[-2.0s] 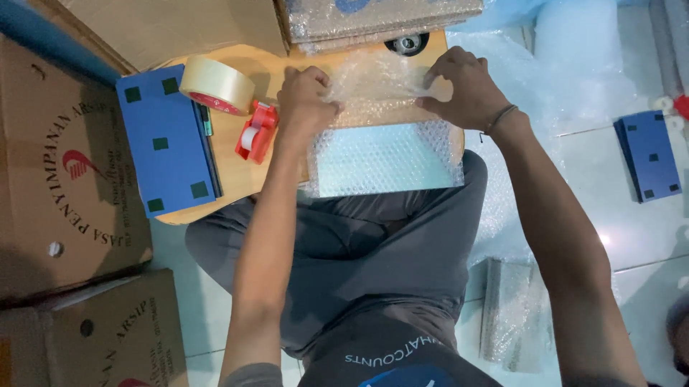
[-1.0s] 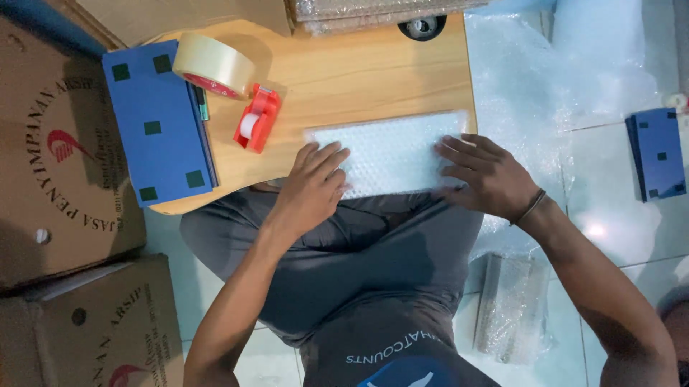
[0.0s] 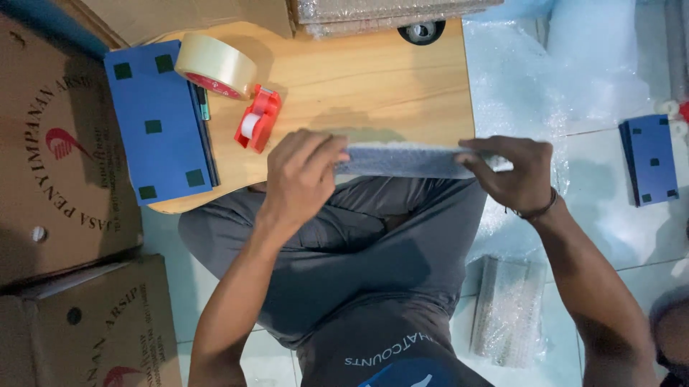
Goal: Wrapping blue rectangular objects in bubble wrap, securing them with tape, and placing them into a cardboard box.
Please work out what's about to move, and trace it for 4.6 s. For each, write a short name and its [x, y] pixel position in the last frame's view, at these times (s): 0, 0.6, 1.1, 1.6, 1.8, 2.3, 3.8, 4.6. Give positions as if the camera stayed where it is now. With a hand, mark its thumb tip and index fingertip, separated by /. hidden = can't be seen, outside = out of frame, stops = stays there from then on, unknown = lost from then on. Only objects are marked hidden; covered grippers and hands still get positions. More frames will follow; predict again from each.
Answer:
bubble-wrapped rectangular panel: [403, 160] [384, 102] [388, 120] stops
red tape dispenser: [257, 118] [257, 118] [257, 118] [257, 118] [262, 118] [331, 163] [359, 186] [362, 195]
left hand: [338, 158]/[344, 149] [333, 108]/[344, 110] [350, 157]/[345, 152] [285, 138]/[282, 132] [276, 136]/[230, 110] [317, 182]/[313, 155] [335, 191]/[346, 167] [346, 197]/[343, 170]
right hand: [466, 161]/[458, 147] [449, 119]/[439, 114] [428, 161]/[431, 154] [423, 174]/[432, 167] [424, 178]/[433, 173] [405, 182]/[399, 161] [401, 192]/[405, 197] [415, 188]/[433, 201]

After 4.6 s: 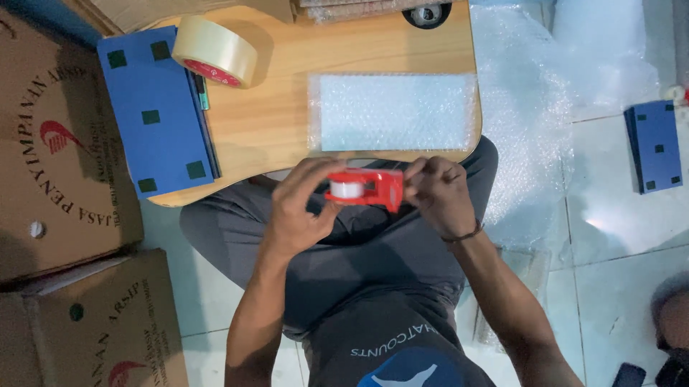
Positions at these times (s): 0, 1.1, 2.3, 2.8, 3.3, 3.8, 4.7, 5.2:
bubble-wrapped rectangular panel: [392, 112] [392, 112] [399, 109] [398, 109] [399, 120] [393, 128] [408, 138] [407, 137]
red tape dispenser: [365, 188] [282, 125] stops
left hand: [349, 190]/[347, 163] [362, 170]/[349, 154] [399, 132]/[396, 143] [406, 137]/[394, 132] [405, 165]/[400, 133] [372, 157]/[396, 138] [382, 164]/[400, 145] [383, 162]/[401, 150]
right hand: [419, 180]/[436, 193] [400, 194]/[395, 188] [409, 161]/[419, 172] [406, 162]/[417, 180] [402, 168]/[412, 181] [399, 173]/[411, 185] [412, 167]/[426, 181] [406, 157]/[411, 154]

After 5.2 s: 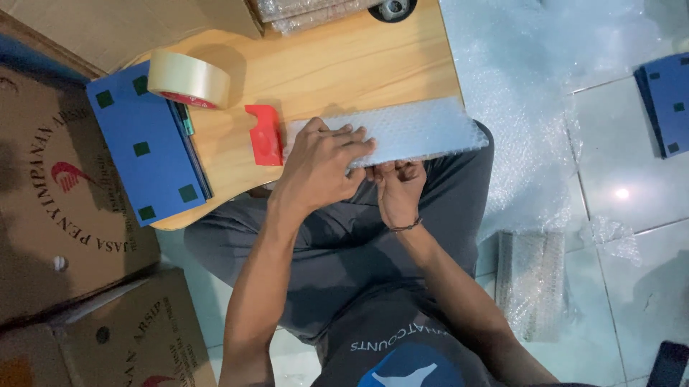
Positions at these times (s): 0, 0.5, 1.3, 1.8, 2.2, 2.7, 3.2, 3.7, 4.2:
bubble-wrapped rectangular panel: [385, 134] [389, 136] [368, 114] [373, 121] [360, 126] [366, 115] [341, 129] stops
brown cardboard sheet with blue print: [151, 24] [151, 24] [151, 24] [151, 24] [151, 24] [151, 24] [151, 24] outside [88, 2]
left hand: [356, 165]/[374, 150] [359, 166]/[374, 151] [361, 149]/[355, 132] [361, 175]/[356, 145] [340, 188]/[328, 155] [317, 229]/[306, 207] [14, 70]/outside [21, 34]/[0, 38] outside
right hand: [386, 155]/[391, 151] [388, 148]/[382, 160] [392, 157]/[412, 132] [387, 166]/[387, 129] [391, 178]/[403, 129] [354, 145]/[368, 98] [231, 2]/outside outside outside

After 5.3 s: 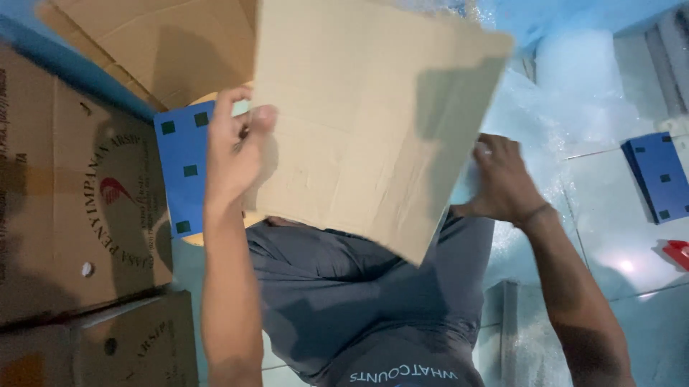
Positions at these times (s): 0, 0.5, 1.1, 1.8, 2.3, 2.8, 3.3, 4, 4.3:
bubble-wrapped rectangular panel: hidden [569, 115] [393, 155] [382, 143] [381, 147] [382, 144] [382, 144] [381, 137] [382, 137]
brown cardboard sheet with blue print: [366, 124] [392, 139] [377, 126] [377, 126] [377, 126] [377, 126] [373, 117] [375, 113] [375, 112]
left hand: [265, 105]/[257, 96] [379, 77]/[384, 61] [373, 44]/[375, 26] [354, 192]/[359, 131] [354, 189]/[356, 142] [372, 242]/[369, 186] [369, 190]/[365, 184] [361, 167]/[352, 162] [362, 166]/[349, 154]
right hand: [450, 219]/[468, 146] [556, 180]/[628, 120] [409, 203]/[426, 134] [407, 185]/[392, 125] [406, 194]/[393, 138] [426, 211]/[399, 164] [411, 188]/[403, 157] [409, 167]/[403, 140] [407, 164]/[402, 141]

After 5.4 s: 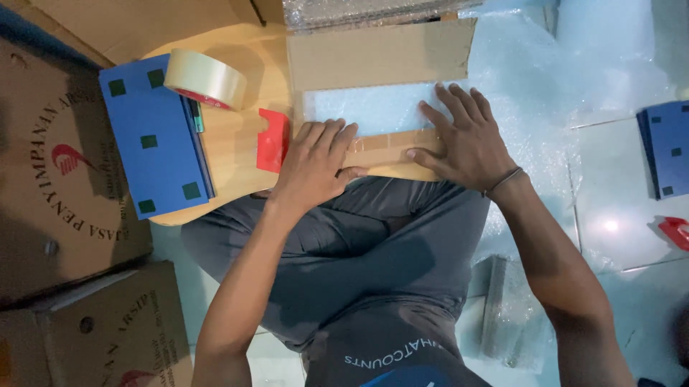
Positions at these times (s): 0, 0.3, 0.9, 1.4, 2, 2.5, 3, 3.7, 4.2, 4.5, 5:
brown cardboard sheet with blue print: [382, 92] [383, 92] [381, 88] [380, 88] [377, 87] [376, 112] [379, 124] stops
left hand: [371, 174]/[357, 124] [369, 168]/[359, 129] [366, 162]/[362, 119] [359, 152]/[368, 118] [357, 151]/[359, 118] [357, 151]/[359, 116] [360, 152]/[362, 120] [354, 180]/[356, 80] [359, 184]/[356, 92] stops
right hand: [408, 156]/[423, 106] [409, 157]/[421, 110] [409, 148]/[409, 101] [406, 153]/[416, 113] [382, 58]/[400, 12] [404, 67]/[408, 68] [384, 171]/[406, 110] [386, 175]/[407, 123] [389, 177]/[408, 123] [390, 176]/[409, 120] [384, 167]/[407, 88]

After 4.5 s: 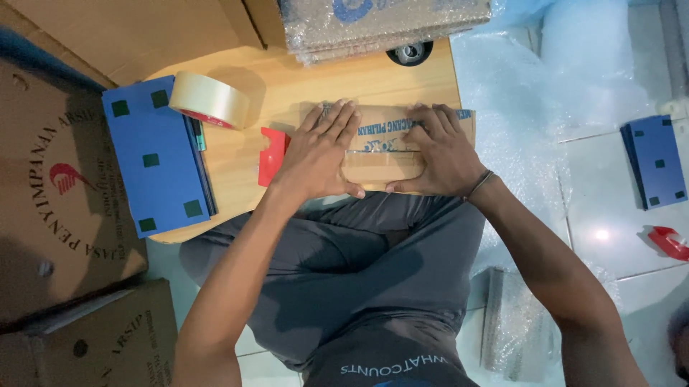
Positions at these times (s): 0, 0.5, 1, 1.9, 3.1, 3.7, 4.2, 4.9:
red tape dispenser: [271, 156] [271, 156] [271, 156] [274, 158] [375, 150] stops
left hand: [364, 199]/[355, 116] [364, 199]/[354, 118] [382, 169]/[355, 122] [294, 174]/[255, 151] [371, 166]/[368, 133] [369, 172]/[371, 135] stops
right hand: [390, 192]/[406, 140] [384, 184]/[404, 110] [385, 183]/[402, 113] [387, 167]/[391, 131] [397, 163]/[394, 120] [386, 143]/[389, 141] [440, 113]/[443, 108] [431, 127]/[442, 125]

